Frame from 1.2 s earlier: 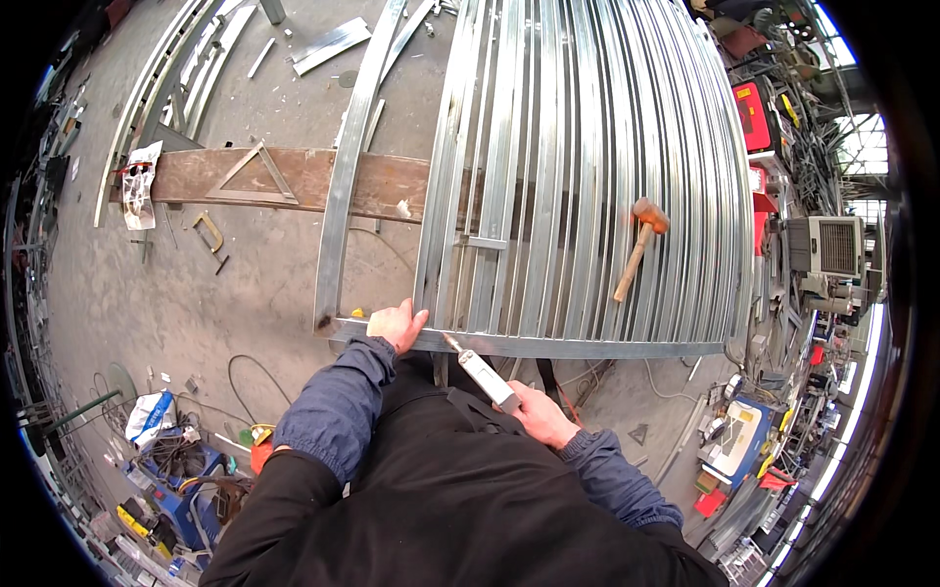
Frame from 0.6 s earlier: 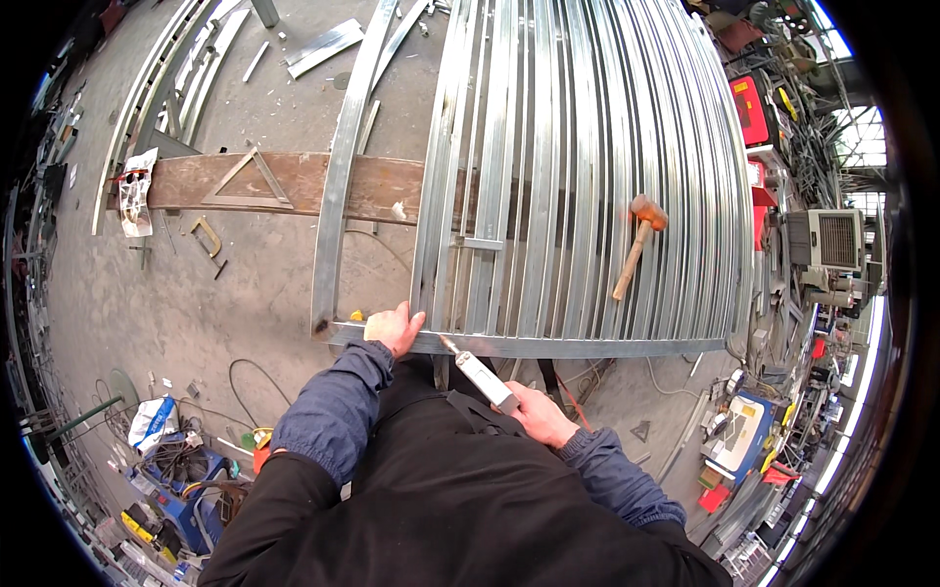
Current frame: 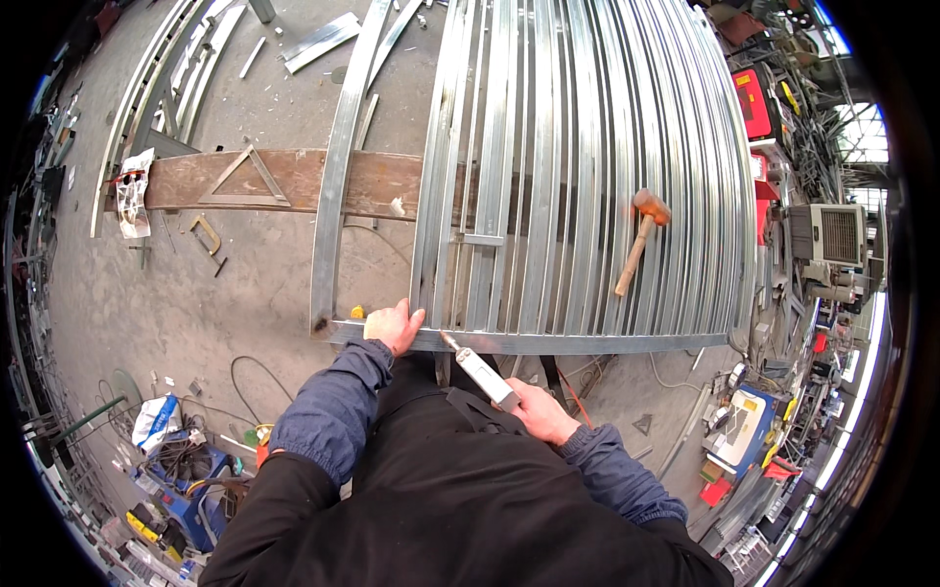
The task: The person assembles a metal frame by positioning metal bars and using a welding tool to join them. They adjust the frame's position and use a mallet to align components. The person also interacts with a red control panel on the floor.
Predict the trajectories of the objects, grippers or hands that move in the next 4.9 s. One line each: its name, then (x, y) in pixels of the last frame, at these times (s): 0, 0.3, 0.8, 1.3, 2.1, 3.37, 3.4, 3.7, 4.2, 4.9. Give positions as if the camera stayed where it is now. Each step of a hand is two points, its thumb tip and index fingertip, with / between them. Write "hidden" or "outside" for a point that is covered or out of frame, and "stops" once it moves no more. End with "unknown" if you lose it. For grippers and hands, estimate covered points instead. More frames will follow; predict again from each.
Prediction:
silver handheld welding gun: (485, 377) (485, 376) (485, 376) (486, 375) (462, 372) hidden hidden (461, 372) (592, 232) (579, 204)
left hand: (421, 312)/(403, 311) (421, 313)/(402, 309) (419, 313)/(401, 307) (420, 313)/(402, 307) (412, 309)/(403, 299) (413, 309)/(397, 297) (413, 309)/(397, 297) (410, 287)/(396, 289) (335, 348)/(338, 351) (368, 383)/(363, 379)
right hand: (496, 405)/(499, 390) (500, 404)/(499, 389) (500, 403)/(498, 389) (503, 403)/(499, 388) (481, 394)/(477, 376) unknown

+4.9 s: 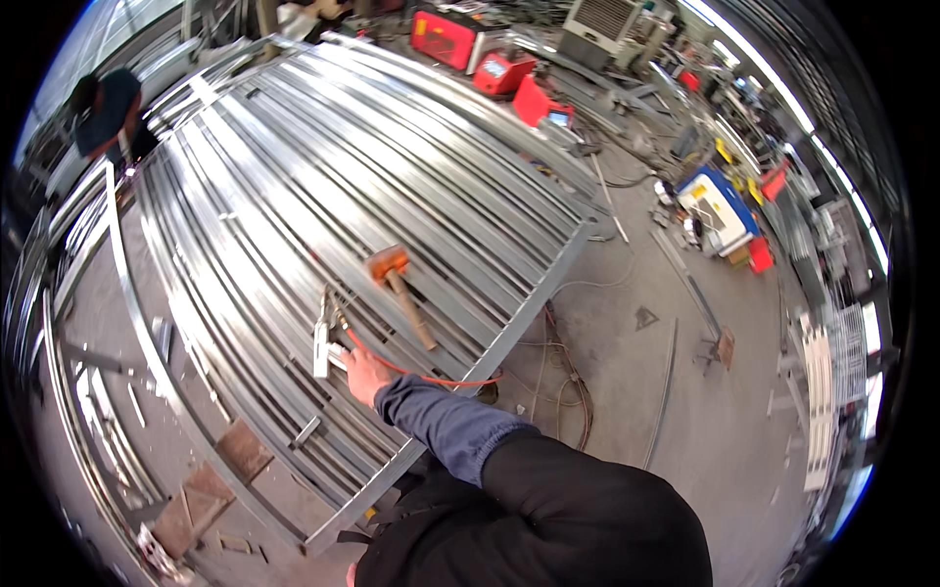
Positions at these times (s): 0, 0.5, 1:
left hand: (368, 557)/(368, 556) (365, 458)/(368, 456) (427, 418)/(418, 416)
right hand: (351, 370)/(345, 355) (523, 332)/(526, 322) (544, 320)/(547, 311)

